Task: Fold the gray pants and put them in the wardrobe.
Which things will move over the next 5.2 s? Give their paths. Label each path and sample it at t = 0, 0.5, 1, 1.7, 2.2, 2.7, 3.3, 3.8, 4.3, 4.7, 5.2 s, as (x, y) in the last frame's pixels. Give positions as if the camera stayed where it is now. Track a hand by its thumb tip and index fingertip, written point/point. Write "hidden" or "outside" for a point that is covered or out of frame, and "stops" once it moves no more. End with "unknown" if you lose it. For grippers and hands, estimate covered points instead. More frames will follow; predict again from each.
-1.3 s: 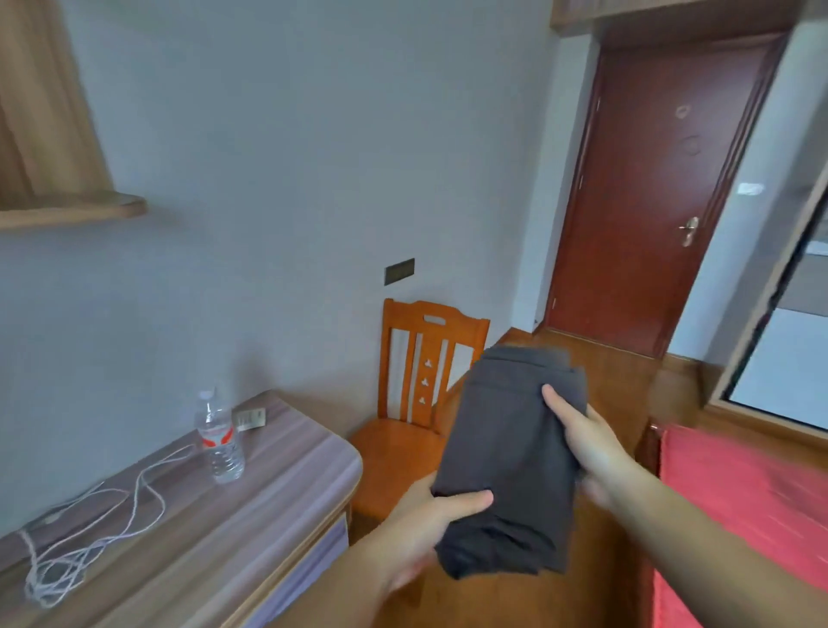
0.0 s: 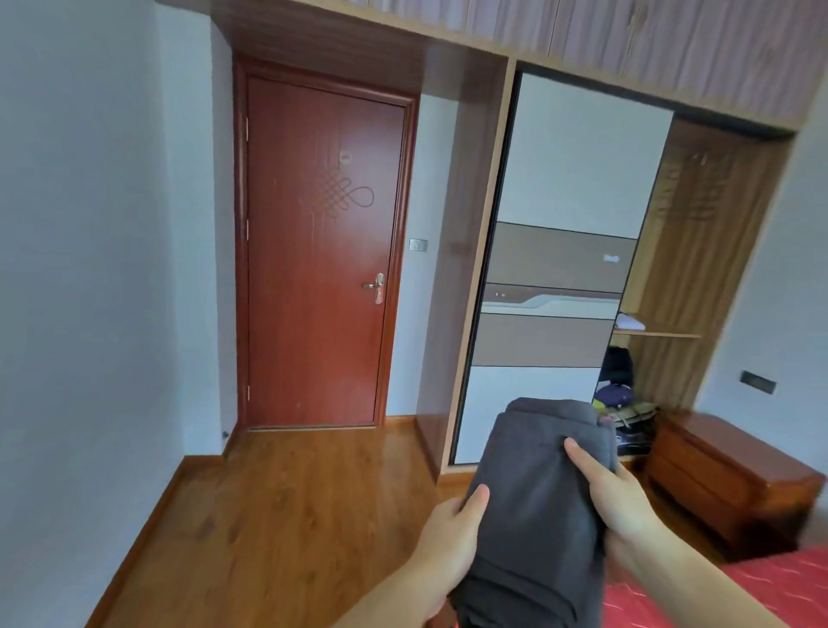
folded gray pants: (541, 511) (458, 362) (461, 316) (556, 321) (614, 313) (670, 320) (687, 314) (674, 316) (648, 321) (639, 318) (625, 313)
left hand: (480, 481)/(496, 503) (430, 348)/(437, 354) (446, 308)/(448, 320) (550, 317)/(551, 327) (609, 313)/(607, 313) (665, 318)/(669, 321) (684, 311)/(682, 311) (673, 319)/(666, 314) (662, 326)/(654, 322) (652, 324)/(644, 319) (637, 319)/(630, 315)
right hand: (559, 435)/(566, 443) (474, 331)/(474, 339) (475, 292)/(477, 297) (576, 307)/(579, 313) (632, 301)/(637, 310) (687, 307)/(687, 314) (683, 314)/(691, 319) (678, 318)/(678, 315) (655, 322)/(651, 322) (647, 321)/(643, 320) (632, 316)/(628, 315)

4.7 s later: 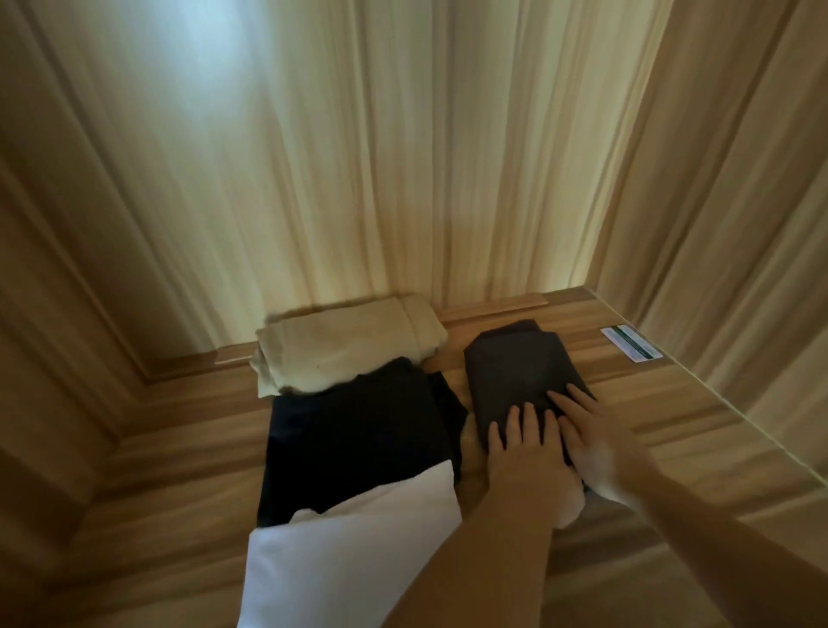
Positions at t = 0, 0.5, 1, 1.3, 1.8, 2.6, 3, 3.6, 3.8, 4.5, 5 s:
folded gray pants: (524, 395) (484, 339) (511, 350) (511, 350) (511, 350) (511, 350) (511, 350) hidden hidden hidden hidden
left hand: (572, 457)/(548, 403) (524, 383)/(504, 349) (527, 425)/(510, 371) outside/(456, 518) unknown
right hand: (560, 413)/(547, 390) (514, 355)/(506, 339) (566, 417)/(577, 373) (586, 588)/(592, 482) unknown

